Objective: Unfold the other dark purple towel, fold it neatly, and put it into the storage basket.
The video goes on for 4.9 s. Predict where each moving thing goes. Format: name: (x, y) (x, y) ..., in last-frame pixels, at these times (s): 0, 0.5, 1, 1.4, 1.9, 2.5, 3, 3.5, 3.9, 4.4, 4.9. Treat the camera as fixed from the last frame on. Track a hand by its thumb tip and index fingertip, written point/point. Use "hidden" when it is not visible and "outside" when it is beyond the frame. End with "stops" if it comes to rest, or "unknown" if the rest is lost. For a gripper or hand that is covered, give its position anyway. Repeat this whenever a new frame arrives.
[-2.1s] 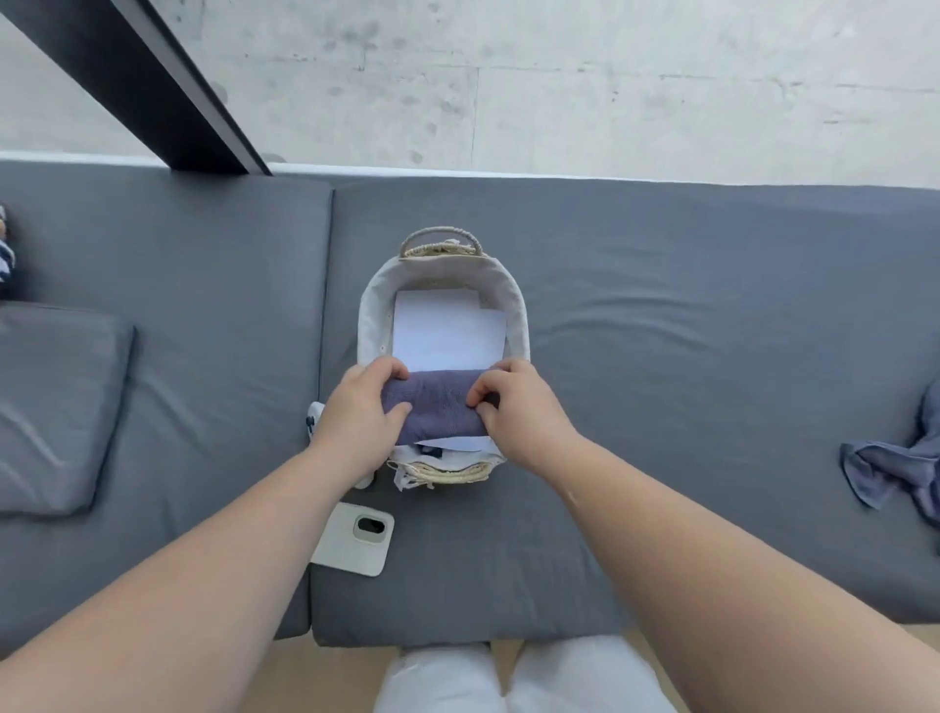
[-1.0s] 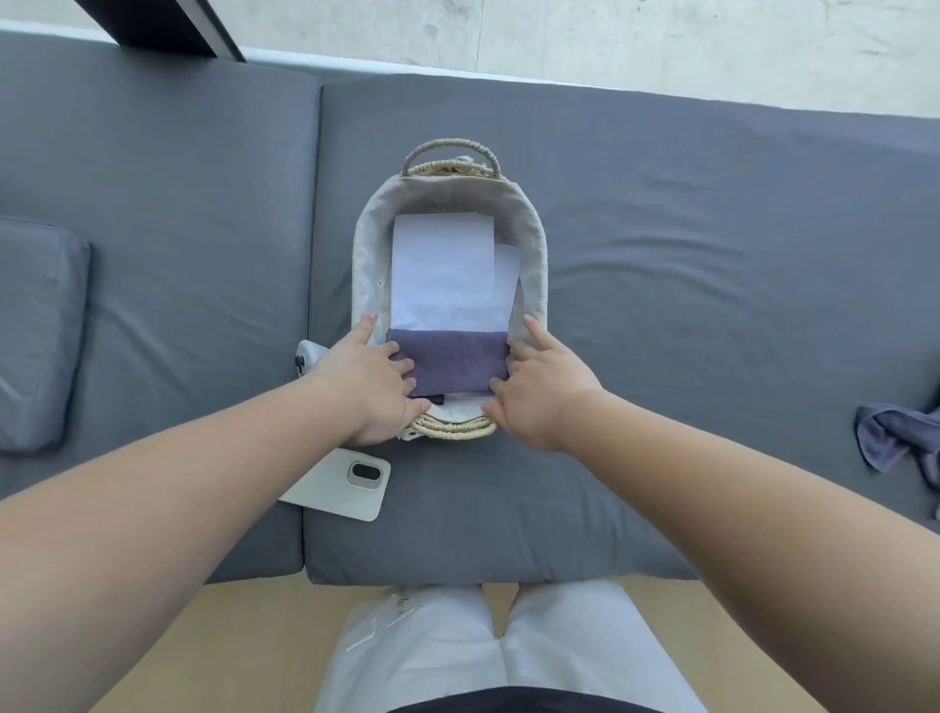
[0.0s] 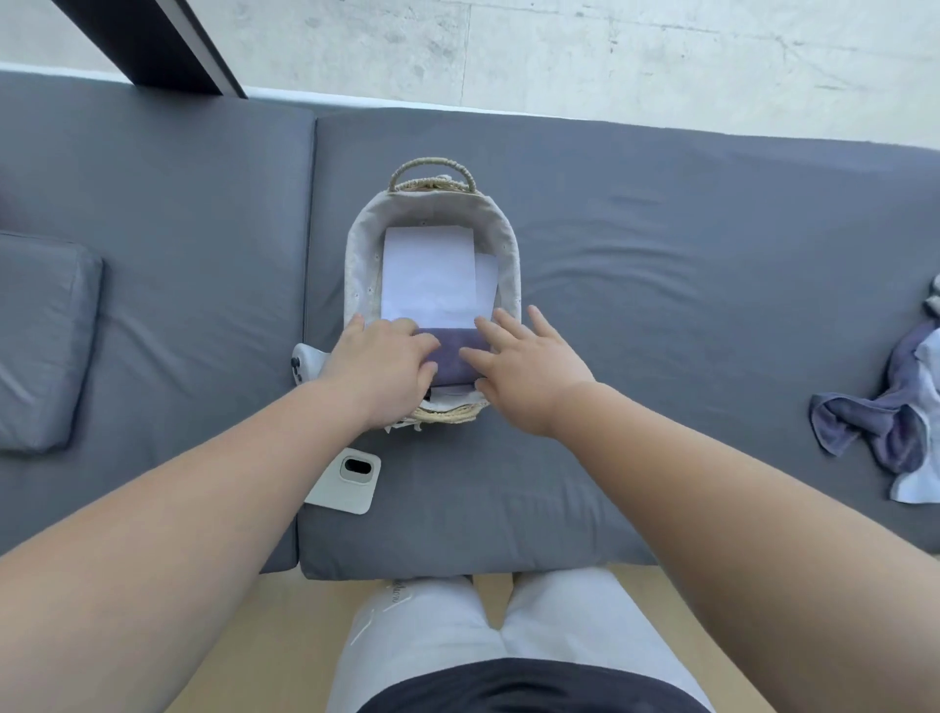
dark purple towel: (881, 415) (881, 415) (880, 410) (836, 413) outside outside outside outside outside outside outside
white towel: (924, 426) (924, 426) (924, 426) (924, 426) (924, 426) (834, 449) outside stops
left hand: (433, 361)/(431, 348) (644, 386)/(614, 344) (877, 430)/(837, 390) (881, 455)/(854, 436) outside outside outside outside outside outside outside
right hand: (478, 375)/(466, 349) (705, 408)/(697, 355) (896, 454)/(892, 444) (890, 454)/(873, 419) outside outside outside outside outside outside outside

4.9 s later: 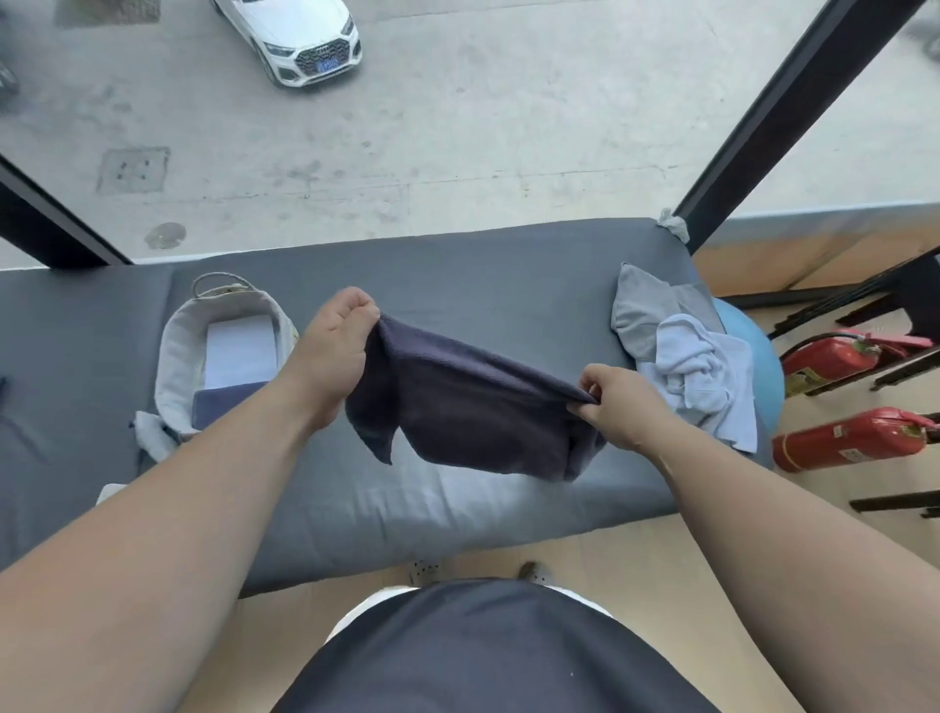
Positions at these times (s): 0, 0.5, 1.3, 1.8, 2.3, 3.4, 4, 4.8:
dark purple towel: (473, 407) (525, 481) (487, 439) (460, 394) (456, 396) (478, 399) (454, 386) (450, 386)
left hand: (371, 307)/(373, 323) (365, 446)/(365, 457) (365, 380)/(363, 388) (399, 336)/(381, 314) (532, 394)/(508, 361) (466, 411)/(438, 383) (361, 460)/(327, 461) (333, 459)/(330, 455)
right hand: (573, 407)/(586, 403) (674, 498)/(682, 488) (579, 361)/(579, 369) (547, 316)/(551, 299) (585, 393)/(586, 384) (538, 379)/(550, 349) (339, 401)/(326, 380) (330, 397)/(324, 383)

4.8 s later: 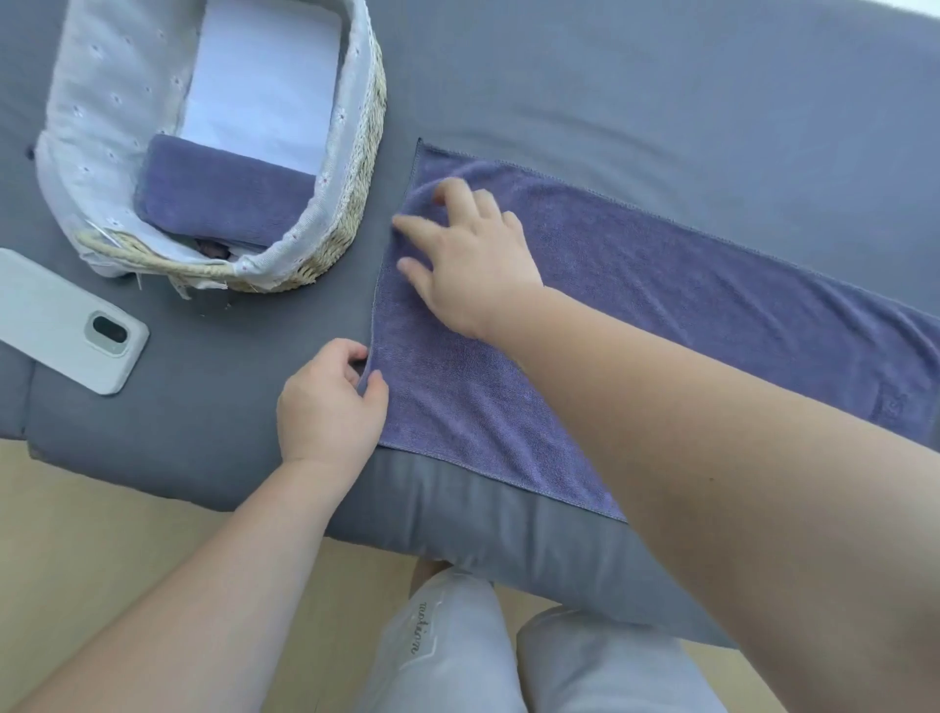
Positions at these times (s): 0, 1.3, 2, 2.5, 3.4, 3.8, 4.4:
dark purple towel: (639, 338) (766, 399) (863, 432) (814, 425) (732, 386) (660, 361) (657, 358)
left hand: (374, 369)/(371, 361) (819, 520)/(816, 522) (896, 566)/(902, 565) (789, 405)/(774, 394) (571, 435)/(569, 440) (563, 383)/(539, 399) (729, 518)/(724, 492)
right hand: (405, 256)/(405, 217) (918, 311)/(886, 316) outside (888, 379)/(912, 339) (648, 263)/(649, 223) (643, 260)/(644, 235) (800, 315)/(813, 288)

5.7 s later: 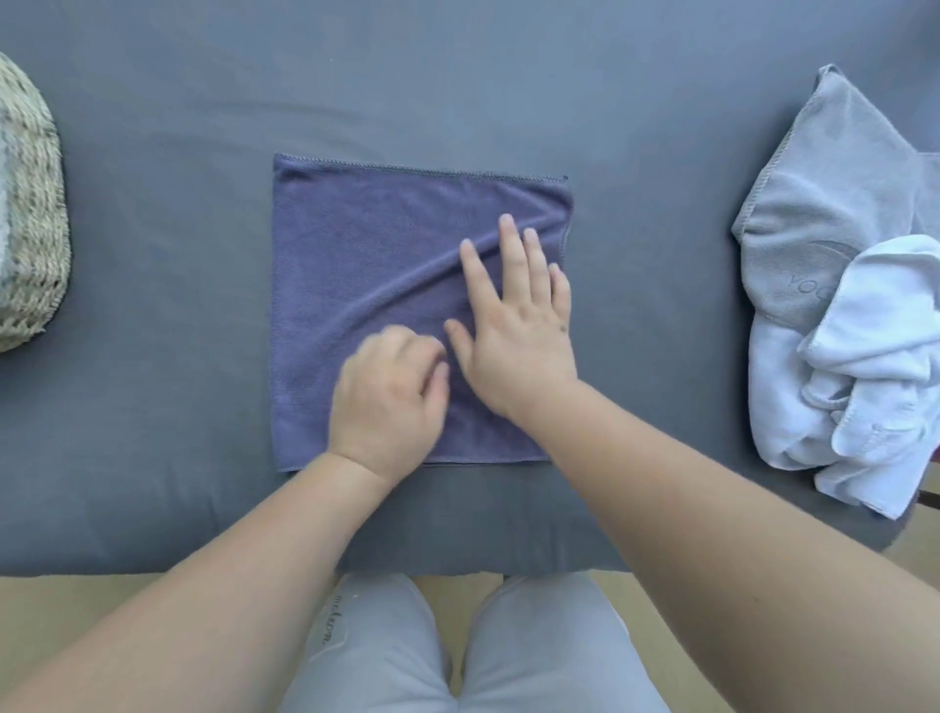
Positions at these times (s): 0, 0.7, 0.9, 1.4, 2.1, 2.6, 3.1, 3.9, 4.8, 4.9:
dark purple towel: (420, 313) (418, 311) (420, 313) (423, 316) (427, 327) (437, 296) (431, 284) (422, 282) (436, 279) (439, 281)
left hand: (438, 363)/(428, 362) (435, 384)/(362, 267) (409, 458)/(365, 334) (331, 451)/(344, 387) (294, 331)/(292, 340) (309, 216)/(305, 231) (305, 237)/(271, 208) (415, 314)/(341, 226) (342, 301)/(304, 257) (339, 308)/(314, 265)
right hand: (453, 322)/(473, 244) (495, 437)/(476, 395) (535, 425)/(514, 430) (559, 459)/(547, 463) (570, 356)/(562, 366) (563, 236)/(563, 257) (562, 203)/(564, 211) (461, 235)/(483, 168) (361, 300)/(411, 220) (369, 303)/(416, 227)

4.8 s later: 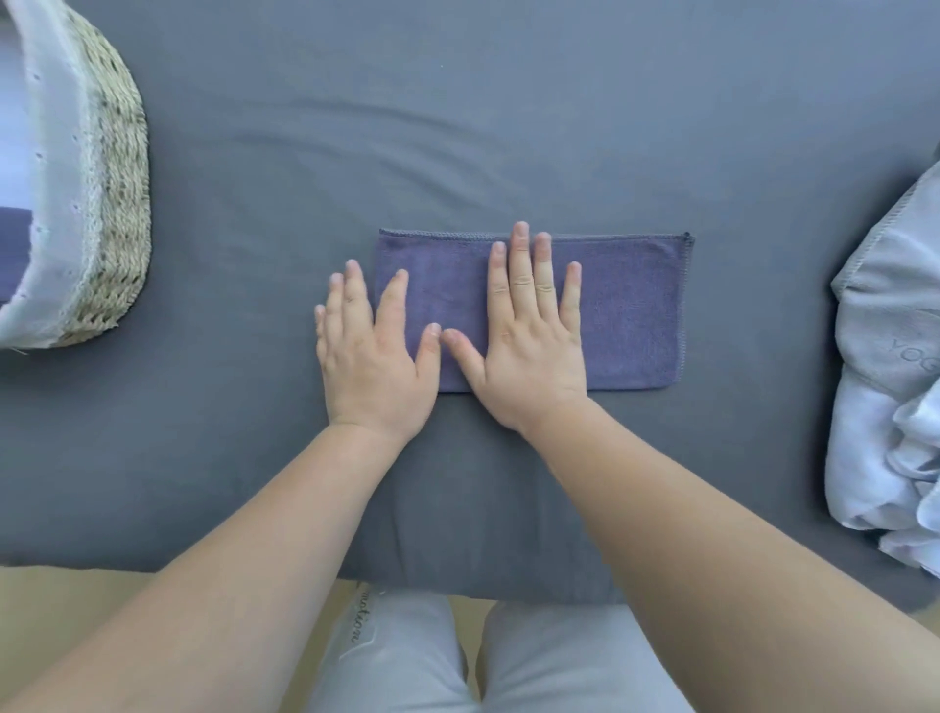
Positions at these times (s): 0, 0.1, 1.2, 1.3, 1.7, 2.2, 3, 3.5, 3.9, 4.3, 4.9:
dark purple towel: (529, 310) (529, 312) (609, 301) (617, 303) (633, 310) (618, 310) (609, 313) (583, 341) (548, 344) (542, 356) (554, 346)
left hand: (429, 324)/(391, 274) (423, 330)/(400, 282) (641, 319)/(657, 251) (667, 316)/(667, 266) (631, 312)/(637, 266) (640, 343)/(593, 249) (598, 346)/(517, 292) (544, 310)/(529, 281) (535, 355)/(544, 246) (512, 323)/(512, 293) (523, 389)/(519, 310)
right hand: (452, 327)/(508, 246) (455, 327)/(509, 252) (735, 308)/(685, 284) (736, 304)/(687, 280) (667, 302)/(687, 291) (671, 307)/(692, 259) (617, 307)/(617, 235) (609, 346)/(626, 284) (569, 350)/(620, 234) (579, 353)/(598, 313) (617, 392)/(596, 338)

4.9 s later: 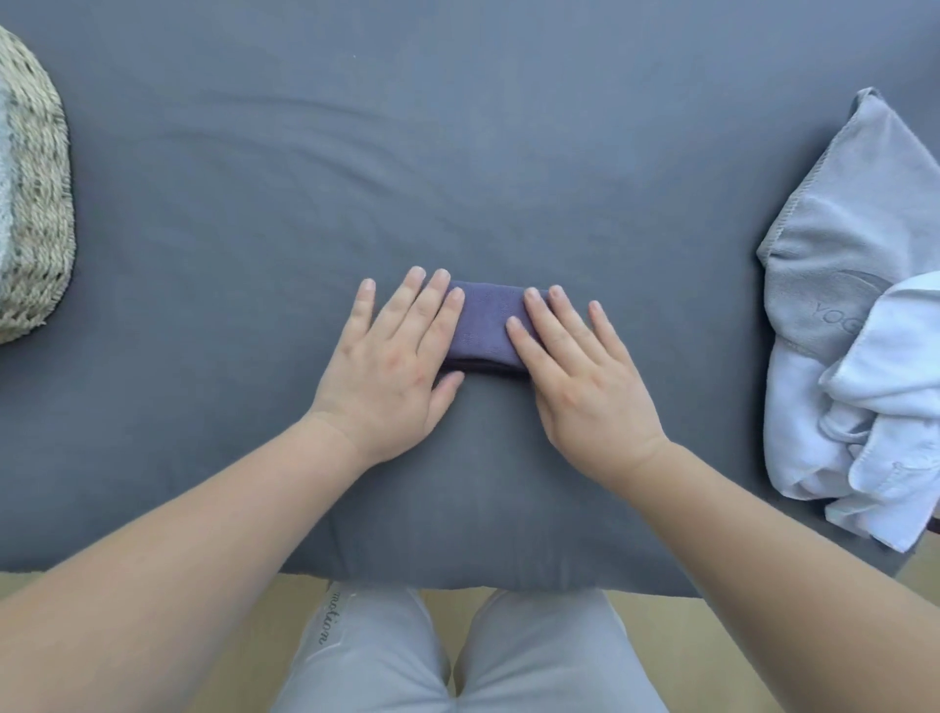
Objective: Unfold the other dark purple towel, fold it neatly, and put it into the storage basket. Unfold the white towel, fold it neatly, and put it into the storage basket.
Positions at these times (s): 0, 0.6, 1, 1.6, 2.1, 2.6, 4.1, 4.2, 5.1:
dark purple towel: (482, 326) (469, 330) (475, 326) (507, 370) (230, 506) outside outside outside outside
left hand: (452, 370)/(444, 291) (453, 369)/(443, 294) (464, 328)/(451, 261) (491, 386)/(466, 309) (142, 469)/(101, 325) outside outside outside outside
right hand: (549, 370)/(523, 317) (475, 326)/(506, 260) (481, 321)/(506, 258) (539, 372)/(548, 340) (390, 418)/(424, 319) outside outside outside outside

